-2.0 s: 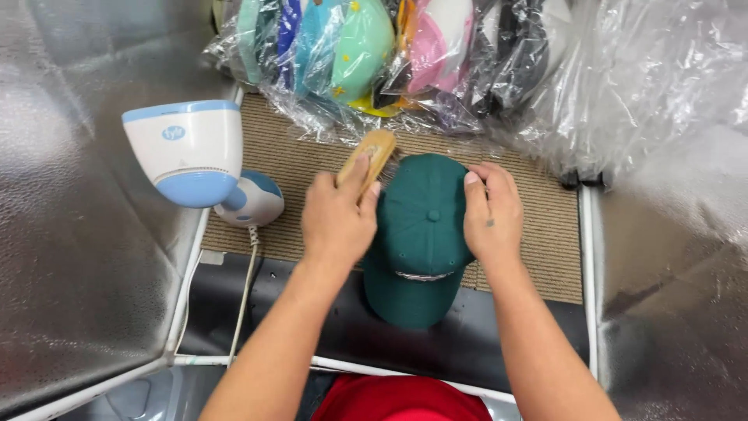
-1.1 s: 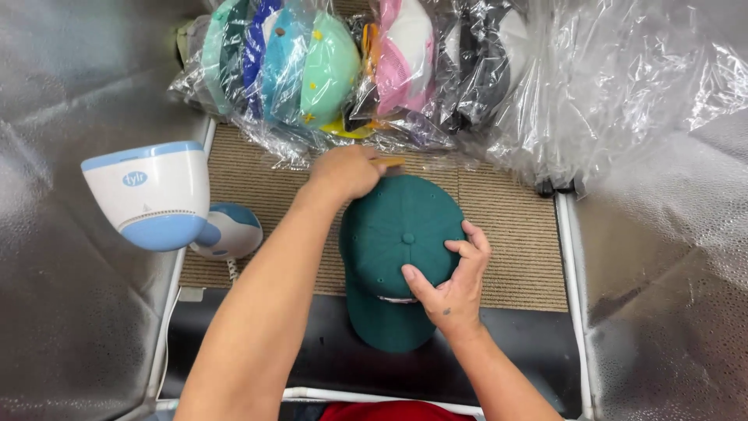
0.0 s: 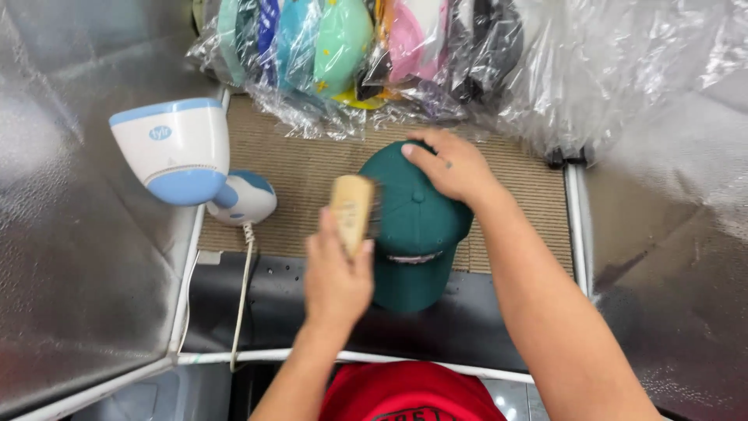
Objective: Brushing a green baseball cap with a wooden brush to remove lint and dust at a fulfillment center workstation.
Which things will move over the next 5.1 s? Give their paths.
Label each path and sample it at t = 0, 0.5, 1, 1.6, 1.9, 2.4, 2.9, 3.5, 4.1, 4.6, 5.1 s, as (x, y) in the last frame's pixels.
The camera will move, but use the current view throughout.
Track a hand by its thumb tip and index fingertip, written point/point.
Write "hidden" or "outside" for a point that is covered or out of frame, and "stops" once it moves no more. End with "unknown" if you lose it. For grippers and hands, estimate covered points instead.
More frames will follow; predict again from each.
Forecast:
wooden bristle brush: (352, 218) (398, 217) (394, 271) (376, 274) (365, 262) (354, 245) (348, 226) (353, 196) (395, 234) (350, 209) (400, 252)
left hand: (367, 245)/(322, 209) (398, 249)/(374, 202) (372, 268)/(377, 247) (361, 262)/(371, 261) (352, 244)/(357, 245) (348, 229)/(349, 229) (339, 245)/(321, 210) (369, 220)/(324, 183) (407, 263)/(377, 221) (364, 225)/(335, 195) (403, 282)/(396, 226)
right hand: (407, 147)/(407, 139) (411, 147)/(412, 138) (409, 148)/(413, 139) (412, 147)/(415, 138) (411, 146)/(413, 137) (414, 142)/(416, 135) (413, 145)/(416, 136) (413, 146)/(414, 138) (412, 146)/(414, 135) (412, 145)/(414, 137) (404, 283)/(411, 241)

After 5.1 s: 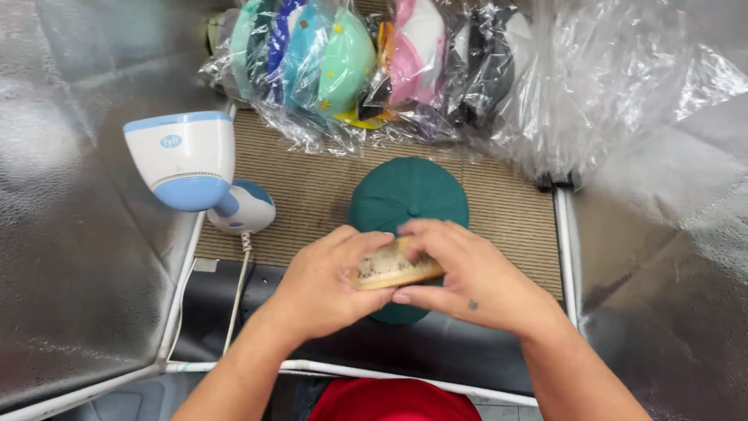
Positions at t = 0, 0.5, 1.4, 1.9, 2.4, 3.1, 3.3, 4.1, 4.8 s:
wooden bristle brush: (395, 265) (485, 226) (451, 288) (412, 299) (409, 275) (429, 279) (476, 268) (425, 279) (485, 233)
left hand: (397, 296)/(391, 240) (424, 170)/(424, 154) (421, 177)/(422, 157) (423, 178)/(423, 158) (421, 177)/(422, 157) (421, 177)/(423, 159) (422, 176)/(423, 160) (423, 175)/(422, 158) (413, 169)/(411, 153)
right hand: (398, 296)/(406, 255) (476, 254)/(510, 217) (467, 302)/(467, 286) (435, 301)/(423, 289) (426, 286)/(429, 265) (425, 305)/(450, 269) (463, 287)/(488, 261) (423, 309)/(451, 259) (489, 235)/(499, 215)

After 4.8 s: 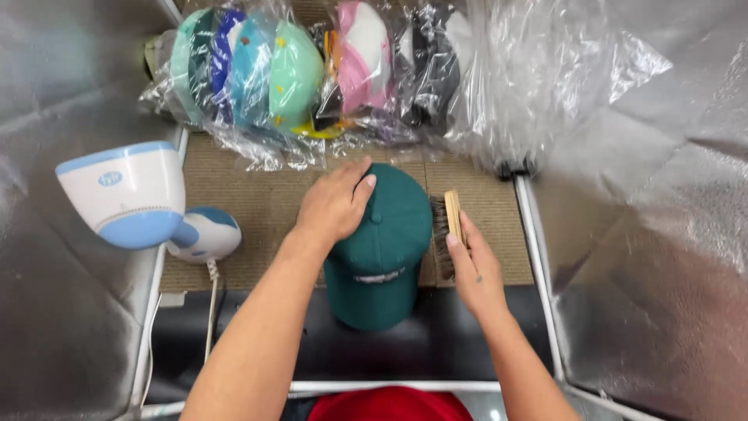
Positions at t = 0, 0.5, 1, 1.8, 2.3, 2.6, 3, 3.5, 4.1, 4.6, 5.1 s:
wooden bristle brush: (450, 232) (450, 238) (447, 186) (424, 173) (442, 196) (442, 196) (441, 246) (429, 187) (437, 199) (457, 219) (382, 174)
left hand: (372, 177)/(370, 161) (368, 179)/(360, 168) (372, 210)/(355, 187) (360, 224)/(351, 197) (362, 225)/(352, 197) (362, 222)/(350, 194) (359, 225)/(347, 196) (362, 225)/(352, 196) (361, 224)/(352, 195) (361, 223)/(351, 197) (378, 193)/(372, 169)
right hand: (453, 234)/(462, 212) (454, 240)/(454, 229) (447, 195)/(457, 177) (428, 190)/(438, 170) (446, 192)/(451, 185) (449, 199)/(450, 184) (446, 244)/(441, 244) (429, 181)/(429, 180) (442, 196)/(443, 193) (454, 232)/(474, 223) (385, 251)/(411, 225)

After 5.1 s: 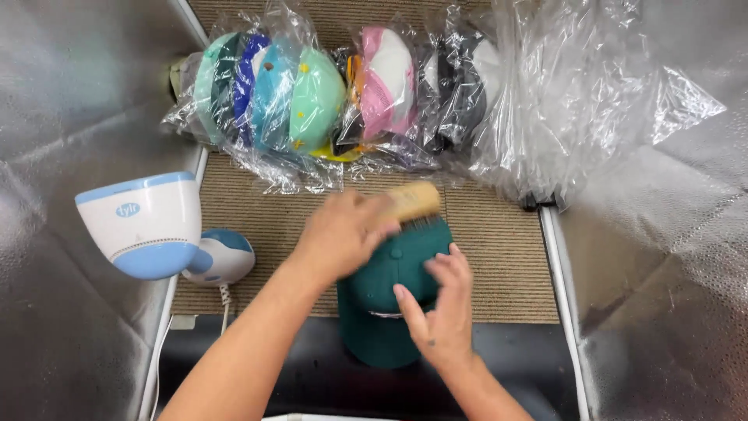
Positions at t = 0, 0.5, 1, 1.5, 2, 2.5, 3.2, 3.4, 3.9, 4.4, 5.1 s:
wooden bristle brush: (401, 207) (396, 181) (411, 198) (409, 214) (409, 189) (425, 221) (318, 246) (409, 283) (330, 287) (345, 328) (398, 380)
left hand: (396, 228)/(391, 201) (402, 182)/(388, 182) (411, 200)/(438, 191) (406, 228)/(410, 201) (412, 182)/(436, 179) (409, 219)/(411, 193) (322, 265)/(303, 243) (409, 313)/(378, 261) (346, 307)/(311, 288) (323, 322)/(330, 307) (370, 377)/(389, 355)
right hand: (401, 290)/(429, 265) (403, 292)/(426, 270) (403, 292)/(425, 271) (405, 288)/(426, 268) (407, 292)/(428, 270) (407, 291)/(429, 270) (430, 249)/(446, 261) (396, 201)/(398, 191) (369, 200)/(376, 193) stops

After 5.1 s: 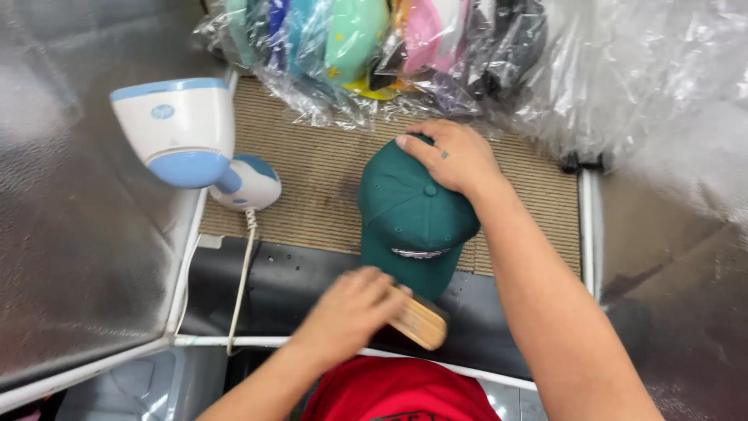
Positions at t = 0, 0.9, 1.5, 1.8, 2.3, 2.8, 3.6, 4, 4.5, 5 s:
wooden bristle brush: (411, 317) (333, 247) (365, 301) (493, 258) (437, 288) (494, 256) (459, 273) (457, 281) (450, 279) (440, 266)
left hand: (385, 311)/(404, 293) (311, 264)/(317, 230) (463, 152)/(447, 122) (453, 157)/(445, 132) stops
right hand: (400, 138)/(407, 133) (413, 144)/(421, 141) (379, 311)/(366, 301) (494, 276)/(501, 262) (452, 305)/(448, 295) (499, 272)/(507, 252) (477, 276)/(481, 285) (470, 295)/(465, 293) (466, 287)/(458, 286) (453, 269)/(456, 267)

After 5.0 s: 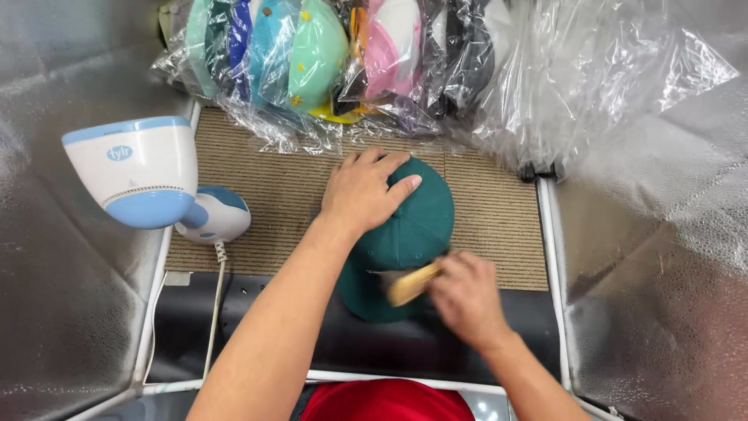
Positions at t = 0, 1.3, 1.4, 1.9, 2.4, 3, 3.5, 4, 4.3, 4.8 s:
wooden bristle brush: (415, 282) (446, 178) (411, 189) (410, 182) (411, 185) (439, 208) (454, 228) (433, 185) (475, 195) (378, 158)
left hand: (417, 175)/(406, 157) (373, 149)/(370, 155) (373, 149)/(373, 157) (370, 147)/(373, 158) (371, 149)/(373, 165) (369, 149)/(367, 159) (369, 153)/(368, 158) (370, 151)/(368, 162) (375, 152)/(367, 151) (374, 167)/(362, 151)
right hand: (428, 284)/(430, 282) (447, 208)/(454, 181) (416, 224)/(411, 196) (421, 209)/(418, 185) (426, 213)/(422, 188) (447, 232)/(452, 201) (463, 249)/(474, 218) (446, 197)/(449, 178) (481, 206)/(490, 201) (395, 231)/(441, 187)

